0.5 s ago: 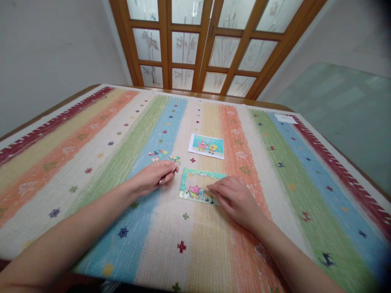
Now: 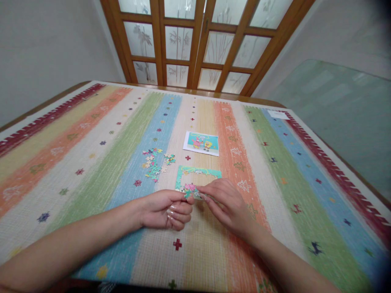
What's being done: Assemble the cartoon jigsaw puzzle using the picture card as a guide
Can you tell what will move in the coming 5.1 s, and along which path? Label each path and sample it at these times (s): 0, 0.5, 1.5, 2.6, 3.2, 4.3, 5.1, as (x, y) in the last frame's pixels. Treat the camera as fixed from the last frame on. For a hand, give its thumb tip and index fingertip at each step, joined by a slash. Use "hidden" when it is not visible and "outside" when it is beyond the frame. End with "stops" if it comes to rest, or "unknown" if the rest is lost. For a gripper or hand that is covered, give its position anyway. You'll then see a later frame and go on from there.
green jigsaw piece: (190, 199) (193, 209) (213, 179) (213, 177) (212, 179) (183, 198) hidden
pink jigsaw piece: hidden hidden hidden hidden (150, 160) (182, 192) (187, 190)
left hand: (193, 202)/(185, 203) (197, 204)/(195, 218) (157, 159)/(152, 165) (149, 165)/(148, 161) (150, 163)/(150, 163) (182, 191)/(175, 203) (154, 168)/(147, 174)
right hand: (207, 197)/(196, 190) (200, 204)/(200, 210) (217, 183)/(212, 185) (215, 180)/(212, 182) (215, 182)/(212, 184) (186, 202)/(187, 206) (193, 192)/(189, 194)

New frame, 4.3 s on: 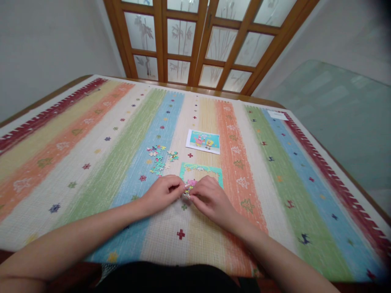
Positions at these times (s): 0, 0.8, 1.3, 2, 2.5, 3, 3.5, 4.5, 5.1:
pink jigsaw piece: (186, 187) (191, 185) (193, 182) (195, 184) (192, 182) (192, 183) (191, 186) (198, 176) (194, 179)
left hand: (187, 186)/(180, 197) (159, 164)/(152, 170) (153, 159)/(147, 159) (155, 156)/(150, 153) (154, 153)/(151, 155) (184, 177)/(177, 184) (189, 187)/(183, 194) (183, 193)/(191, 186) (187, 198)/(193, 186)
right hand: (190, 196)/(190, 200) (196, 187)/(193, 189) (197, 185)/(194, 189) (198, 186)/(195, 189) (197, 186)/(194, 189) (196, 187)/(190, 189) (193, 187)/(193, 192) (201, 174)/(202, 179) (198, 178)/(200, 179)

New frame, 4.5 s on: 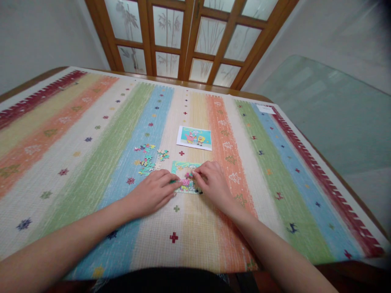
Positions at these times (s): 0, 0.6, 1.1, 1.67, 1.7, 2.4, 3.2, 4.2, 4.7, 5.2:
pink jigsaw piece: (189, 175) (186, 177) (188, 177) (187, 179) (187, 178) (186, 179) (187, 177) (179, 180) (181, 174) (181, 171)
left hand: (175, 194)/(183, 185) (179, 199)/(185, 186) (178, 200)/(185, 185) (177, 199)/(186, 185) (177, 199)/(186, 185) (178, 199)/(187, 184) (177, 198)/(186, 184) (176, 179)/(176, 182) (179, 181)/(179, 184) (176, 193)/(180, 189)
right hand: (193, 173)/(194, 177) (190, 177)/(192, 178) (193, 175)/(193, 176) (192, 181)/(189, 180) (192, 181)/(189, 180) (192, 181)/(188, 179) (191, 179)/(190, 178) (182, 182)/(183, 183) (182, 173)/(184, 179) (181, 171)/(184, 173)

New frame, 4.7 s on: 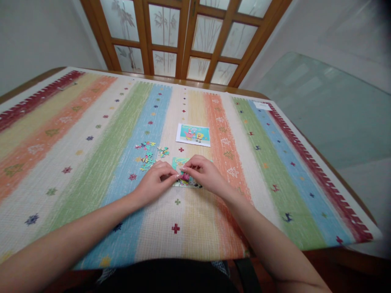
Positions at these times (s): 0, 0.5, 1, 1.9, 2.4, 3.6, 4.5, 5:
left hand: (179, 176)/(179, 179) (177, 187)/(181, 184) (177, 188)/(180, 185) (177, 188)/(180, 184) (177, 187)/(183, 183) (179, 187)/(184, 175) (164, 166)/(167, 163) (140, 147)/(134, 145)
right hand: (182, 168)/(185, 174) (181, 167)/(184, 169) (181, 168)/(182, 168) (180, 168)/(183, 167) (192, 176)/(185, 174) (199, 181)/(188, 180) (194, 180)/(188, 180) (194, 180)/(190, 182)

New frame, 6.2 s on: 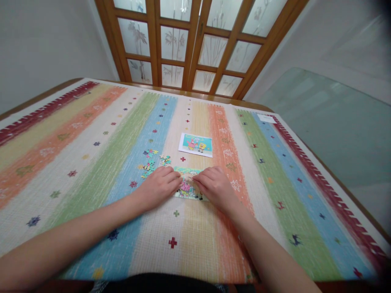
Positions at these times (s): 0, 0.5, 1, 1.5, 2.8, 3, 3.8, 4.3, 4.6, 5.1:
pink and turquoise jigsaw piece: (182, 177) (187, 177) (186, 177) (187, 177) (185, 178) (188, 170) (160, 162) hidden hidden hidden
left hand: (182, 186)/(182, 183) (177, 195)/(185, 188) (177, 195)/(184, 189) (177, 196)/(184, 189) (180, 194)/(185, 189) (163, 173)/(166, 174) (147, 171)/(147, 169) (144, 171)/(145, 165) (146, 168)/(145, 164) (148, 165)/(149, 166)
right hand: (194, 180)/(194, 182) (193, 185)/(191, 184) (191, 182)/(189, 180) (191, 180)/(188, 178) (193, 178)/(189, 179) (194, 171)/(190, 171) (167, 163)/(162, 164) (149, 168)/(149, 164) stops

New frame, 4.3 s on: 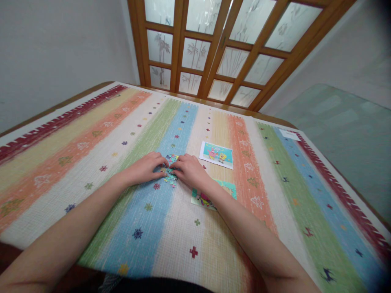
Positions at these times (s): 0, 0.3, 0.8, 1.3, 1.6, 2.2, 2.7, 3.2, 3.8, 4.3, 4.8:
turquoise jigsaw piece: hidden hidden hidden (175, 168) (176, 168) (185, 170) (204, 184) (200, 189) (200, 189) (204, 187) (204, 187)
left hand: (168, 174)/(167, 169) (170, 172)/(168, 168) (171, 169)/(170, 171) (172, 171)/(173, 169) (173, 175)/(173, 171) (181, 173)/(183, 172) (200, 185)/(202, 186) (192, 194)/(197, 193) (190, 198)/(197, 195) (188, 198)/(203, 192) (189, 199)/(200, 193)
right hand: (172, 172)/(171, 169) (171, 171)/(171, 168) (173, 170)/(173, 170) (178, 171)/(174, 170) (176, 169)/(175, 170) (187, 171)/(185, 172) (207, 186)/(206, 188) (206, 194)/(204, 196) (206, 197)/(201, 197) (211, 198)/(206, 195) (210, 199)/(205, 196)

